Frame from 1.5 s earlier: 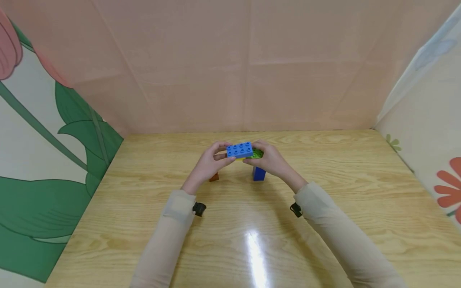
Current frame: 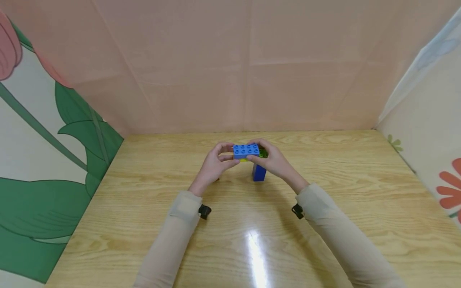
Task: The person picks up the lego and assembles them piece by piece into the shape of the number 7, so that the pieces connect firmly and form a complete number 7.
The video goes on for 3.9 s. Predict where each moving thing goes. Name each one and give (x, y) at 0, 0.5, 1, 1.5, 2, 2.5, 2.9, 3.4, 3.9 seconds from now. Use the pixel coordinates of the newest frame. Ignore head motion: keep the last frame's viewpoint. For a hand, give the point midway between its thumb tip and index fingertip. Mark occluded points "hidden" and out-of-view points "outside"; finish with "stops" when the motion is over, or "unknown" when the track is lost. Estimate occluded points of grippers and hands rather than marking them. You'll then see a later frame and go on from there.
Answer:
right hand: (255, 150) (255, 150) (252, 156) (255, 156) (256, 155) (260, 155) (260, 156) (259, 157) (268, 156)

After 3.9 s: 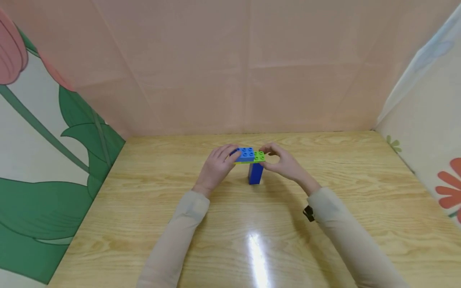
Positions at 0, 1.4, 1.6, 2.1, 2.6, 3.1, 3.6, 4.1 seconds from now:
brown 2x2 brick: hidden (214, 175) (213, 174) (213, 150) (236, 143) (245, 145) stops
left hand: (246, 158) (222, 176) (222, 174) (221, 151) (244, 144) (253, 146) (254, 147) (253, 150)
right hand: (268, 157) (267, 158) (267, 158) (267, 157) (267, 156) (266, 155) (261, 143) (257, 145)

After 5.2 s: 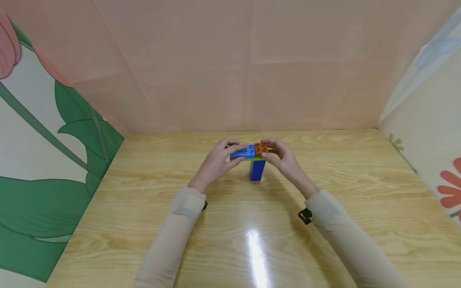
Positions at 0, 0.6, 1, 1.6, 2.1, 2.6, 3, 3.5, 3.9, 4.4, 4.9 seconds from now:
left hand: (254, 154) (261, 157) (260, 157) (260, 157) (260, 156) (259, 156) (257, 155) (242, 150) (241, 154) (240, 152) (238, 150)

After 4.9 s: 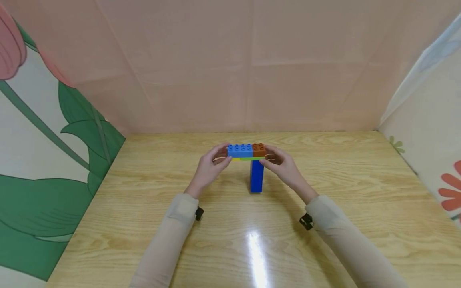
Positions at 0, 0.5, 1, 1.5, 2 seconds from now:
light blue 2x4 brick: (240, 150) (238, 154) (235, 159) stops
brown 2x2 brick: (259, 150) (256, 153) (251, 156) (249, 159) (248, 161)
dark blue brick column with green and yellow plates: (256, 173) (257, 177) (254, 181) (252, 183) (251, 184)
left hand: (239, 151) (238, 154) (234, 159) (232, 161) (232, 164)
right hand: (270, 153) (268, 156) (265, 160) (264, 165) (263, 168)

